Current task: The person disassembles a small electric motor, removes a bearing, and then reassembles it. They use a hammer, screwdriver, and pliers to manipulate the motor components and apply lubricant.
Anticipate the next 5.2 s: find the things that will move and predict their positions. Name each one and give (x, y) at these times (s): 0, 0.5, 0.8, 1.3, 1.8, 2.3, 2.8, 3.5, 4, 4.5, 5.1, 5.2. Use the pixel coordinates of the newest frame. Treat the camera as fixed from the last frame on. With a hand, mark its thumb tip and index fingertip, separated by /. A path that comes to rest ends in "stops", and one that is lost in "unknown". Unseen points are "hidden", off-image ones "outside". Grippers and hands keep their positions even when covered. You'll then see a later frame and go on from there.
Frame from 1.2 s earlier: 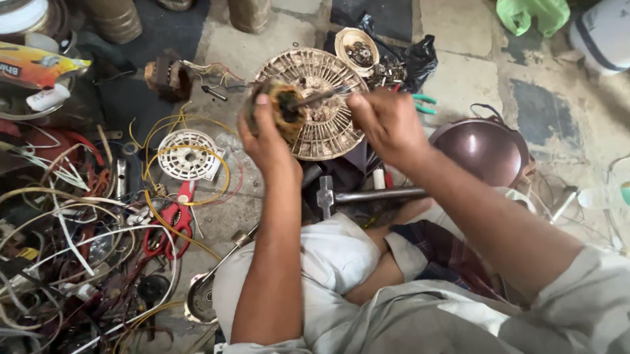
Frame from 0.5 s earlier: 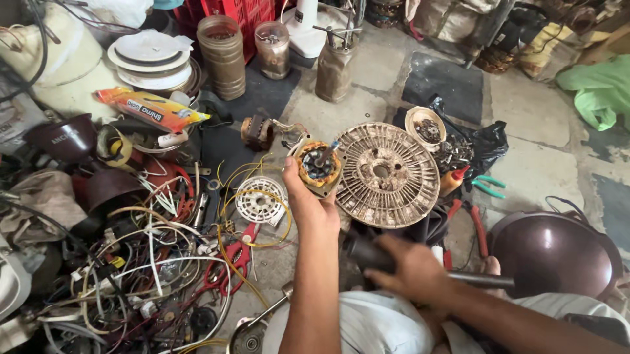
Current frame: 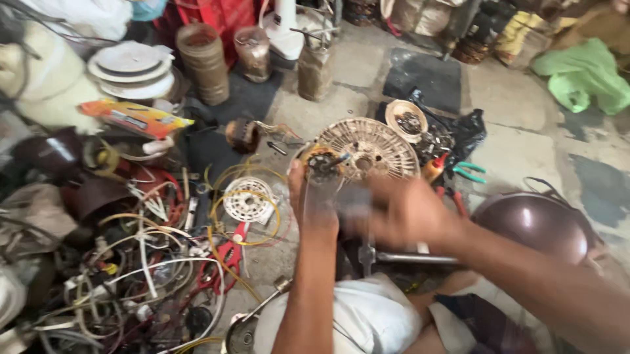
small electric motor with shaft: (321, 166) (326, 164) (331, 165) (340, 170) (338, 167) (336, 166) (306, 156) (296, 155) (339, 168) (338, 193) (349, 184) (345, 186)
short black metal cylinder: (352, 204) (400, 177) (382, 169) (376, 179) (369, 191) stops
left hand: (294, 163)/(306, 154) (297, 161)/(306, 154) (302, 160)/(315, 148) (314, 162)/(335, 151) (311, 165)/(321, 154) (311, 162)/(314, 155) (305, 153)/(286, 145) (308, 153)/(277, 143) (359, 177)/(308, 147) (344, 221)/(319, 165) (341, 199)/(336, 162) (308, 181)/(336, 160)
right hand: (345, 220)/(349, 177) (390, 195)/(407, 173) (389, 179)/(398, 154) (356, 164)/(344, 154) (351, 148)/(366, 143) (358, 144)/(355, 137) (371, 148)/(382, 147) (380, 148)/(371, 138) (351, 206)/(355, 138) (393, 200)/(370, 160) (376, 168)/(370, 163) (359, 155)/(352, 154)

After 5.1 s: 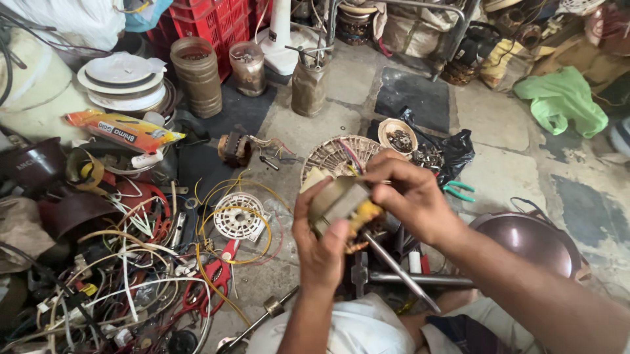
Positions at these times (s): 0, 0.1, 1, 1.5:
small electric motor with shaft: (344, 206) (338, 207) (319, 212) (313, 190)
left hand: (336, 223)/(330, 184) (302, 203)/(329, 180) (278, 214)/(318, 188) (278, 193)/(299, 171)
right hand: (370, 191)/(364, 186) (352, 177)/(345, 176) (334, 224)/(344, 184) (372, 192)/(374, 158)

